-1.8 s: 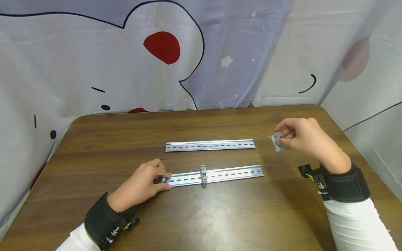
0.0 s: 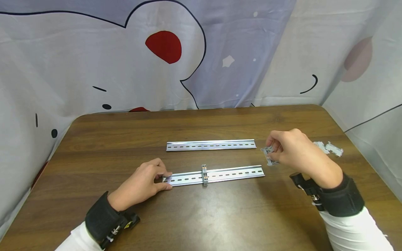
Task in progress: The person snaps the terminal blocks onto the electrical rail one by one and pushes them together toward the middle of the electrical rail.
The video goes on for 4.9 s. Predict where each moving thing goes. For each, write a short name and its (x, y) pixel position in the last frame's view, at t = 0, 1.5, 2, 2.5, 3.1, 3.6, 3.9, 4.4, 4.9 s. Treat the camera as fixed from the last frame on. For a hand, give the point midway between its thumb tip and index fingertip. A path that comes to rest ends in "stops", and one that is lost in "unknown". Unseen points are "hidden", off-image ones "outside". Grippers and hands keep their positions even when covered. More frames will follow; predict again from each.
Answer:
gray terminal block: (270, 155) (266, 168) (265, 169) stops
right hand: (265, 152) (261, 163) (260, 164) (258, 164) (258, 165) (257, 164) (259, 165) (255, 166) (254, 161)

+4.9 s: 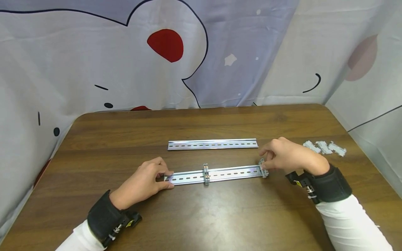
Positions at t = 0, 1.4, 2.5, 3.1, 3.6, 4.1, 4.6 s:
gray terminal block: (264, 168) (263, 168) (259, 168) (258, 168) (256, 168) (254, 169) (251, 169)

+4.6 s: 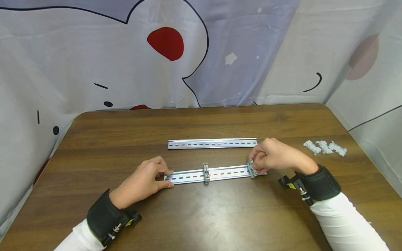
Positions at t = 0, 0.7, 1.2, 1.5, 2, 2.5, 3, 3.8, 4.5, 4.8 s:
gray terminal block: (251, 169) (248, 169) (245, 169) (244, 169) (242, 170) (240, 170) (237, 170) (233, 171) stops
right hand: (250, 164) (246, 164) (242, 164) (241, 164) (238, 165) (237, 165) (233, 165) (231, 167) (229, 167) (228, 168)

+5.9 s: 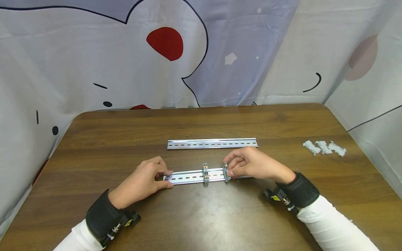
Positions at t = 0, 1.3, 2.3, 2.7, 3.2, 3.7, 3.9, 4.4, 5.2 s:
gray terminal block: (225, 172) (221, 173) (214, 173) (211, 174) stops
right hand: (224, 168) (219, 169) (213, 170) (210, 169) (208, 169) (207, 169) (206, 169) (207, 169) (238, 163)

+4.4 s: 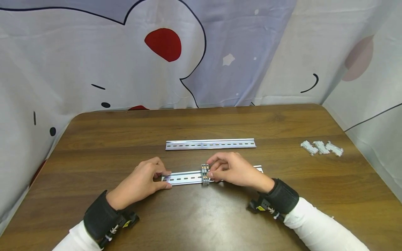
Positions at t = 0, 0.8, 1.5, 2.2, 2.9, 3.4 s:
left hand: (171, 179) (171, 180) (171, 180) (170, 180) (168, 178) (166, 169)
right hand: (205, 169) (236, 164) (253, 164) (255, 171) (258, 170) (258, 164)

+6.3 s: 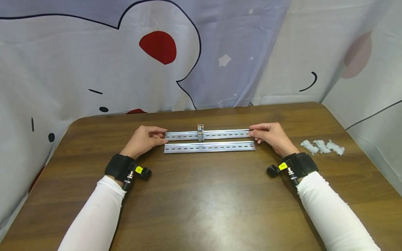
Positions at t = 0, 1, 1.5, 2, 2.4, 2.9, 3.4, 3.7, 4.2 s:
bare slotted metal rail: (210, 147) (210, 148) (210, 148) (212, 152) (214, 162) (216, 169) (220, 176) stops
left hand: (166, 136) (167, 146) (166, 149) (166, 152) (168, 162) (173, 176) (176, 181) stops
right hand: (247, 131) (250, 144) (250, 143) (253, 146) (256, 155) (260, 162) (262, 171) (261, 171) (261, 167)

